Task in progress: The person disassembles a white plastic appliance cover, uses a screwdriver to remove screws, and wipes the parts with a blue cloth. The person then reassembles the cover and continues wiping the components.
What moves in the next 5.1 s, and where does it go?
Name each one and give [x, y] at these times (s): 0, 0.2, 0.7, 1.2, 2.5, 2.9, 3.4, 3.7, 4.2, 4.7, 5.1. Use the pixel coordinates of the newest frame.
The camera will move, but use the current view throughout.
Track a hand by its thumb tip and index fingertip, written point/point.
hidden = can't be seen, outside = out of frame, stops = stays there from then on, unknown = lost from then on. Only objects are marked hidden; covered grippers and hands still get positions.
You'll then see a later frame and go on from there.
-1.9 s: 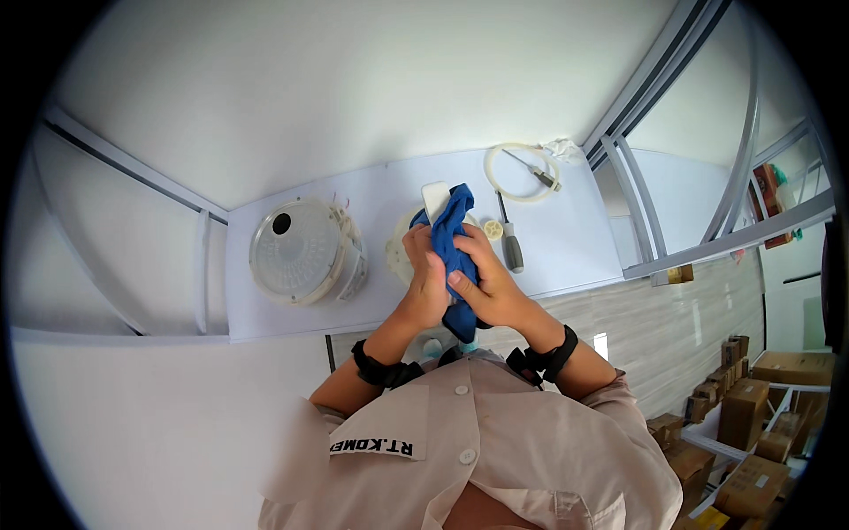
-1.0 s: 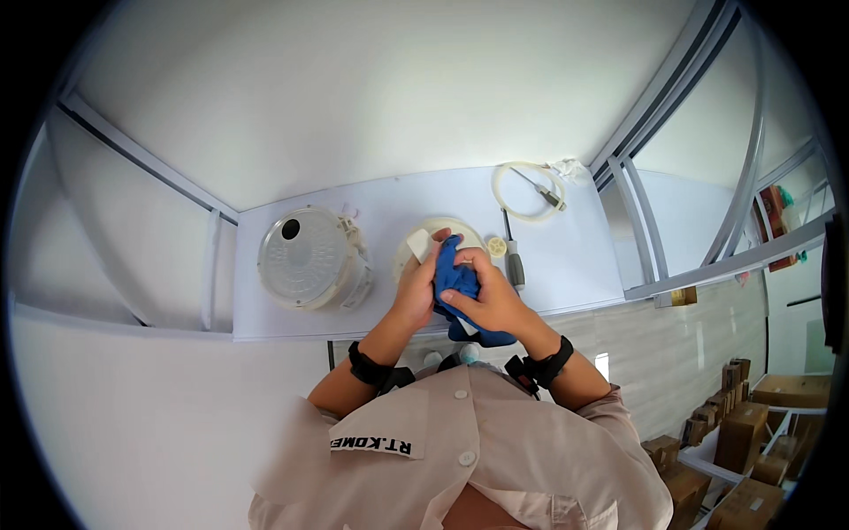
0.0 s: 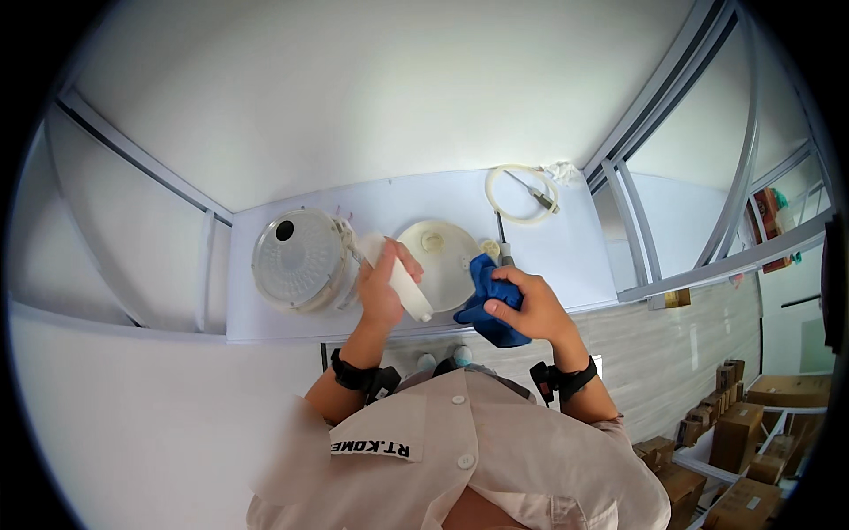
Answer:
blue cloth: [492, 302] [483, 310] [491, 327] [522, 316] [523, 315] [564, 296] [550, 271] [554, 246] [520, 287] [506, 293] [497, 285]
white plastic lid handle: [401, 280] [432, 277] [467, 266] [438, 265] [439, 245] [446, 242] stops
translucent rubber sealing ring: [520, 193] [520, 193] [520, 193] [520, 193] [520, 193] [520, 193] [525, 188] [559, 179] [505, 238] [490, 256] [488, 243]
left hand: [382, 241]/[396, 254] [415, 241]/[429, 249] [468, 251]/[461, 245] [445, 283]/[436, 269] [432, 271]/[420, 257] [437, 276]/[430, 272] [429, 282]/[423, 280] [450, 272]/[445, 269] [470, 270]/[455, 253] [479, 276]/[480, 257] [464, 272]/[463, 257]
right hand: [485, 308]/[489, 274] [468, 330]/[470, 277] [472, 317]/[480, 297] [517, 286]/[526, 271] [522, 279]/[539, 268] [547, 258]/[543, 223] [537, 225]/[544, 211] [561, 208]/[575, 195] [518, 285]/[529, 257] [497, 289]/[500, 246] [500, 286]/[512, 232]

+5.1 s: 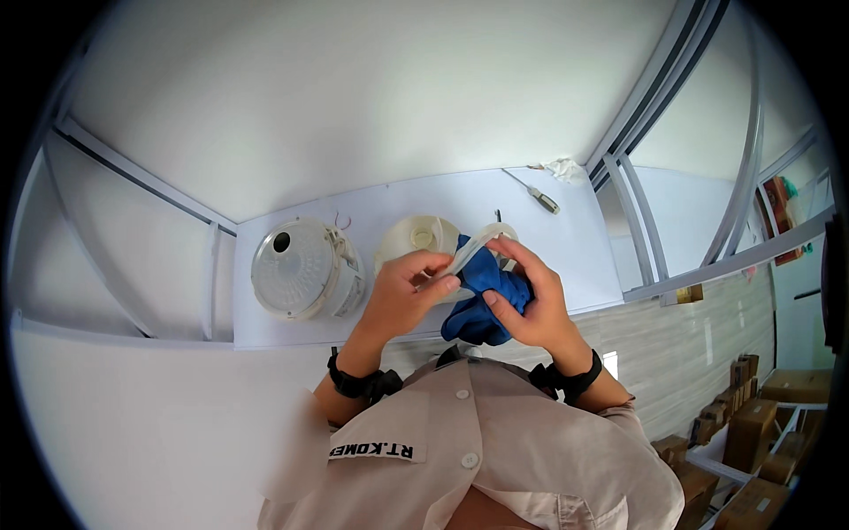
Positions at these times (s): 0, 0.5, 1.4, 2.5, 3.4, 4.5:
blue cloth: [486, 294] [492, 311] [505, 303] [495, 299] [479, 326] [535, 382]
translucent rubber sealing ring: [472, 252] [444, 278] [489, 277] [491, 265] [476, 287] [542, 342]
left hand: [453, 281]/[453, 264] [456, 294]/[447, 284] [481, 288]/[486, 287] [490, 293]/[490, 291] [481, 325]/[483, 315] [530, 350]/[524, 347]
right hand: [489, 294]/[499, 239] [503, 281]/[507, 272] [524, 290]/[526, 280] [498, 284]/[500, 262] [486, 307]/[484, 298] [550, 342]/[548, 335]

